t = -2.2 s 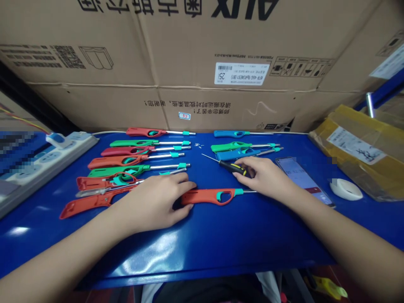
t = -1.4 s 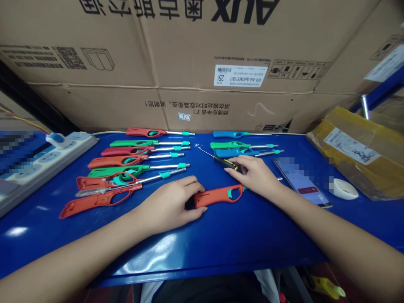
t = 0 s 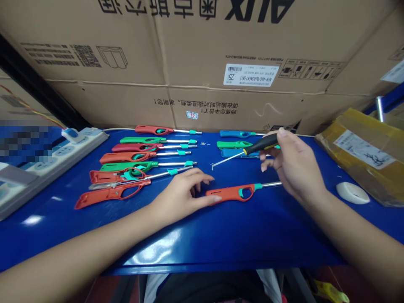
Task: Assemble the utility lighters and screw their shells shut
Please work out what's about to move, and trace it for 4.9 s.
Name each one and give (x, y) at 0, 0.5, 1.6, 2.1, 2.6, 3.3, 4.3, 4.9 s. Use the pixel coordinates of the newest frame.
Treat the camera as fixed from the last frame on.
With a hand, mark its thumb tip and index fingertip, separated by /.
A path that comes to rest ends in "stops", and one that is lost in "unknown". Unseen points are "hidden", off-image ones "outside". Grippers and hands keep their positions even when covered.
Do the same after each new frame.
black and yellow screwdriver: (254, 148) (245, 162) (239, 161) (237, 162) (232, 168) (263, 151) (257, 163) (251, 178)
tiny silver screw: (212, 167) (210, 189) (204, 165) (200, 165) (195, 162) (208, 145) (217, 183) (213, 197)
left hand: (220, 199)/(215, 182) (217, 192)/(214, 185) (195, 166)/(199, 164) (193, 166)/(196, 163) (190, 163)/(194, 160) (213, 179)/(212, 167) (214, 206)/(219, 193) (215, 210)/(219, 196)
right hand: (277, 128)/(267, 139) (260, 141)/(252, 149) (243, 158)/(247, 155) (241, 159)/(242, 155) (234, 166)/(233, 167) (268, 142)/(266, 150) (259, 149)/(261, 153) (250, 170)/(254, 169)

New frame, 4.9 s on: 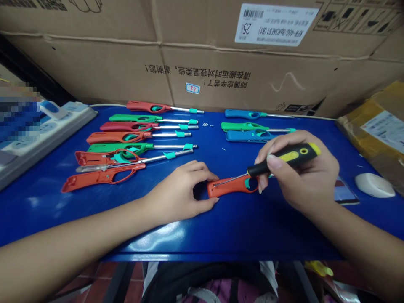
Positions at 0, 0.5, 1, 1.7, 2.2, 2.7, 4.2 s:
left hand: (217, 199)/(222, 184) (220, 199)/(224, 182) (222, 200)/(224, 180) (221, 199)/(224, 180) (221, 199)/(224, 180) (215, 189)/(225, 181) (220, 199)/(227, 182)
right hand: (265, 156)/(271, 155) (263, 161)/(272, 159) (264, 160)/(273, 158) (262, 159)/(268, 158) (261, 165)/(268, 160) (259, 167)/(268, 163) (263, 162)/(274, 159)

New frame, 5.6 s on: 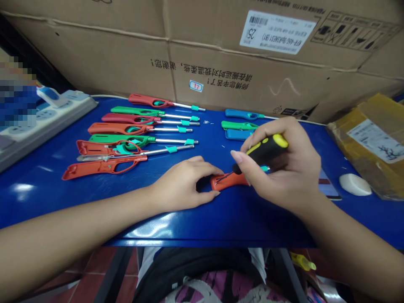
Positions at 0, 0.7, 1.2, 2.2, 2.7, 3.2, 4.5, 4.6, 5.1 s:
right hand: (235, 157)/(250, 149) (241, 166)/(237, 139) (253, 159)/(241, 141) (268, 147)/(242, 130) (246, 160)/(242, 147) (259, 164)/(245, 132) (247, 160)/(245, 138) (245, 163)/(244, 138) (260, 158)/(245, 126)

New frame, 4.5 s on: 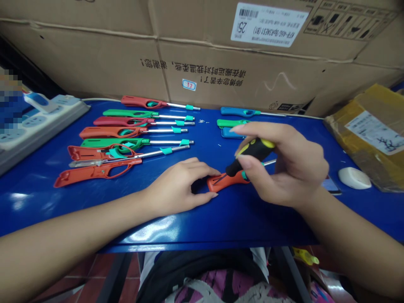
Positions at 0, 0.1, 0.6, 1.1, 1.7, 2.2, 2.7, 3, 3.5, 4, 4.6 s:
right hand: (239, 159)/(234, 136) (237, 163)/(234, 136) (252, 156)/(234, 124) (238, 161)/(229, 139) (254, 154)/(233, 123) (237, 161)/(230, 138) (241, 164)/(227, 140) (232, 167)/(232, 150) (249, 161)/(227, 137) (243, 163)/(226, 142) (237, 164)/(230, 140)

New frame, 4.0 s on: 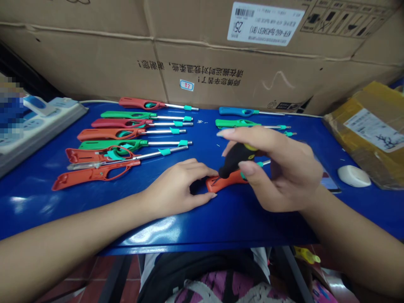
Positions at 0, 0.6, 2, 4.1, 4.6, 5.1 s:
orange utility lighter: (235, 178) (235, 178) (232, 182) (183, 160) (234, 107) (239, 117)
black and yellow screwdriver: (233, 160) (236, 158) (234, 162) (236, 149) (230, 160) (231, 160)
left hand: (212, 193)/(220, 180) (212, 194)/(220, 178) (214, 194)/(220, 182) (175, 135)/(169, 132) (226, 112)/(219, 111) (232, 115)/(231, 107)
right hand: (240, 164)/(222, 142) (234, 164)/(226, 140) (229, 173)/(221, 152) (245, 155)/(237, 144) (242, 165)/(224, 160) (243, 165)/(226, 162)

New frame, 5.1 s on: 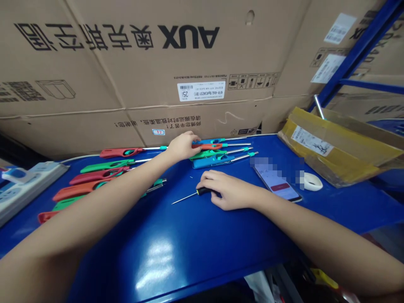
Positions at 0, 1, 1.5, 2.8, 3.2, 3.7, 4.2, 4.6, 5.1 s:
black and yellow screwdriver: (202, 191) (202, 191) (212, 178) (225, 193) (218, 190) (218, 187) (221, 184) (221, 199) (220, 205)
green utility lighter body: (211, 155) (213, 156) (214, 147) (194, 194) (193, 198) (192, 200) (194, 214) stops
green lighter shell cover: (208, 153) (210, 153) (209, 144) (187, 189) (183, 190) (187, 189) (184, 195) (182, 193) (182, 193)
left hand: (201, 148)/(200, 141) (202, 159)/(202, 153) (201, 153)/(199, 147) (177, 205)/(179, 193) (179, 206)/(179, 192) (175, 195)/(180, 186) (177, 199)/(178, 196) (185, 226)/(182, 219) (184, 226)/(183, 222)
right hand: (214, 193)/(197, 194) (214, 194)/(198, 194) (221, 183)/(212, 183) (221, 199)/(218, 193) (206, 192)/(206, 182) (208, 186)/(206, 188) (208, 188)/(215, 191) (205, 205)/(207, 200) (204, 205)/(209, 208)

